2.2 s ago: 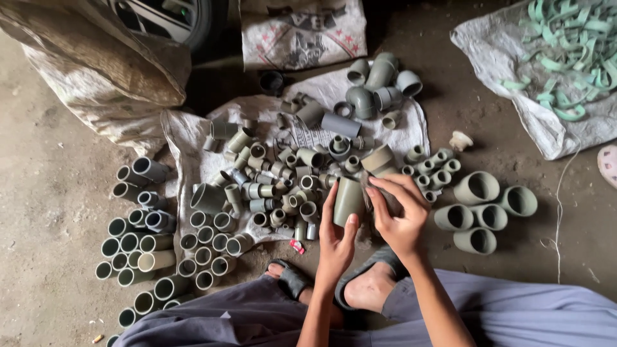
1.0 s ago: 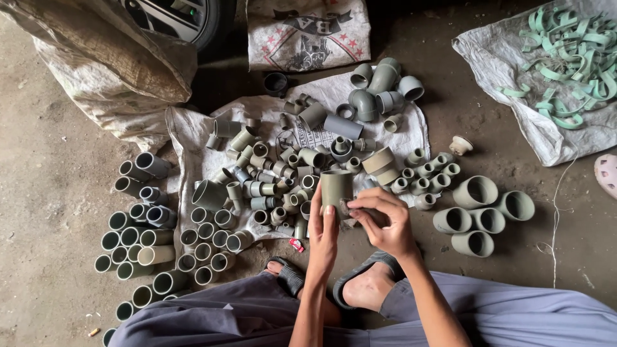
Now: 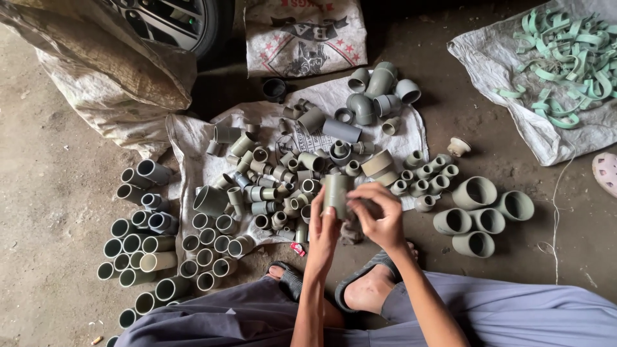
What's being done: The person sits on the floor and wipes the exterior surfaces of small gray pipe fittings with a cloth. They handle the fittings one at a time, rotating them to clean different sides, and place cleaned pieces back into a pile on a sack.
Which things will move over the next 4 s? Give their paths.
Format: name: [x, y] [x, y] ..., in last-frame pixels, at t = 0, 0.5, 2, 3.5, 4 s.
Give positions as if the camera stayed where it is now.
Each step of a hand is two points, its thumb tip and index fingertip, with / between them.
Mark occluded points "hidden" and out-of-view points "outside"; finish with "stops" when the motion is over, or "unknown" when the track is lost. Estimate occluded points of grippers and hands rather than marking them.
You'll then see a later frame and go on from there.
gray-green pipe coupling: [337, 197] [330, 194] [348, 201] [342, 199] [351, 199]
gray-brown wiping cloth: [359, 217] [352, 220] [361, 224] [360, 215] [375, 207]
left hand: [328, 209]/[325, 186] [329, 207]/[318, 185] [343, 211]/[337, 189] [348, 210]/[331, 189] [352, 217]/[342, 194]
right hand: [348, 199]/[349, 198] [341, 201]/[342, 199] [365, 189]/[365, 186] [354, 197]/[355, 195] [373, 188]/[374, 186]

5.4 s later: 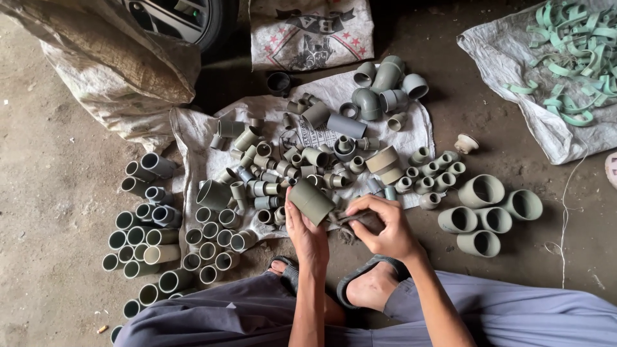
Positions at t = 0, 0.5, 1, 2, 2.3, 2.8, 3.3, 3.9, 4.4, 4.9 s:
gray-green pipe coupling: [311, 200] [314, 198] [319, 200] [321, 196] [316, 199] [312, 212] [318, 199] [326, 193] [323, 206] [327, 197]
gray-brown wiping cloth: [357, 223] [342, 220] [337, 232] [327, 249] [333, 230] [332, 263] [331, 258] [330, 251] [337, 266] [333, 264]
left hand: [291, 203]/[291, 187] [304, 203]/[294, 189] [311, 207]/[299, 195] [308, 204]/[294, 175] [320, 207]/[296, 186] [303, 224]/[301, 188] [327, 215]/[298, 186] [316, 205]/[305, 175] [314, 218]/[312, 187] [333, 216]/[313, 205]
right hand: [352, 219]/[347, 214] [330, 216]/[332, 210] [338, 214]/[334, 219] [335, 230]/[329, 234] [331, 230]/[321, 217] [332, 242]/[318, 236] [326, 231]/[314, 215] [334, 228]/[326, 217] [340, 246]/[328, 233] [334, 232]/[326, 219]

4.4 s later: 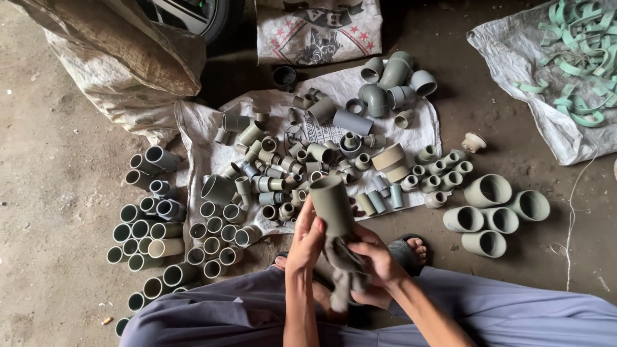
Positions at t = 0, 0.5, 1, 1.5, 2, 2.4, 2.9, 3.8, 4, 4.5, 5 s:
gray-green pipe coupling: [332, 204] [336, 195] [328, 199] [328, 198] [323, 197] [324, 204] [327, 202] [325, 203] [322, 206] [283, 197] [337, 215]
gray-brown wiping cloth: [344, 265] [341, 263] [339, 262] [332, 246] [338, 240] [337, 256] [332, 241] [335, 245] [335, 248] [351, 255] [383, 233]
left hand: [322, 217]/[320, 184] [343, 214]/[321, 203] [325, 222]/[316, 185] [327, 212]/[316, 195] [336, 208]/[307, 177] [325, 215]/[311, 181] [339, 219]/[303, 179] [339, 221]/[300, 179] [333, 224]/[305, 181] [286, 216]/[271, 185] [343, 236]/[329, 186]
right hand: [348, 244]/[336, 231] [342, 231]/[334, 218] [345, 238]/[329, 229] [338, 235]/[328, 219] [340, 226]/[332, 222] [334, 244]/[326, 244] [333, 236]/[327, 231] [337, 236]/[326, 225] [338, 245]/[324, 229] [363, 245]/[341, 218] [392, 227]/[370, 200]

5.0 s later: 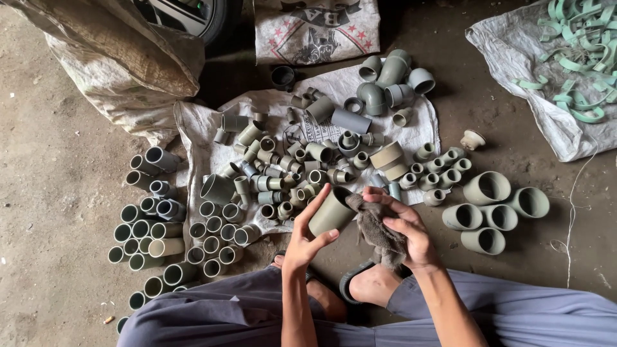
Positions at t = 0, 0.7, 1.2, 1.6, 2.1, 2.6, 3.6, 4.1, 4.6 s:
gray-green pipe coupling: [333, 212] [326, 205] [335, 199] [323, 195] [324, 199] [326, 196] [338, 194] [336, 198] [337, 205]
gray-brown wiping cloth: [379, 229] [381, 218] [371, 224] [357, 223] [350, 224] [355, 239] [341, 244] [342, 253] [354, 251]
left hand: [339, 232]/[325, 183] [326, 224]/[314, 183] [331, 212]/[312, 177] [323, 204]/[298, 177] [325, 209]/[291, 177] [319, 208]/[295, 173] [349, 222]/[326, 204] [339, 221]/[324, 186] [338, 230]/[330, 189]
right hand: [387, 223]/[366, 197] [395, 204]/[391, 194] [360, 209]/[369, 204] [356, 213]/[348, 201] [348, 219]/[341, 219] [346, 224]/[349, 225] [347, 219]/[344, 224] [348, 232]/[345, 232] [353, 237]/[349, 234]

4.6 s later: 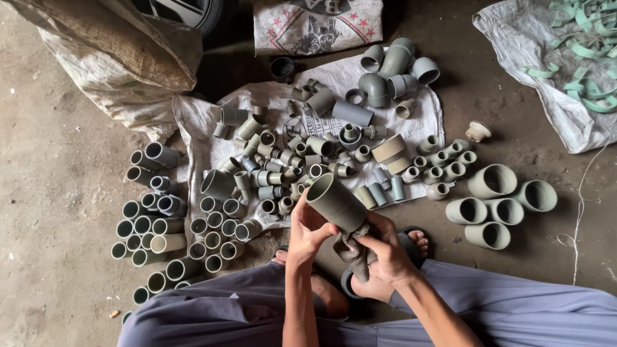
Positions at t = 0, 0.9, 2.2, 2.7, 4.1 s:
gray-green pipe coupling: [336, 203] [336, 191] [332, 194] [330, 200] [342, 191]
gray-brown wiping cloth: [354, 250] [338, 244] [342, 242] [342, 254] [342, 246]
left hand: [337, 229]/[329, 186] [329, 207]/[315, 181] [331, 217]/[325, 187] [315, 207]/[323, 202] [337, 213]/[334, 197]
right hand: [353, 235]/[349, 232] [351, 223]/[343, 216] [355, 223]/[346, 218] [348, 232]/[344, 225] [356, 224]/[348, 217]

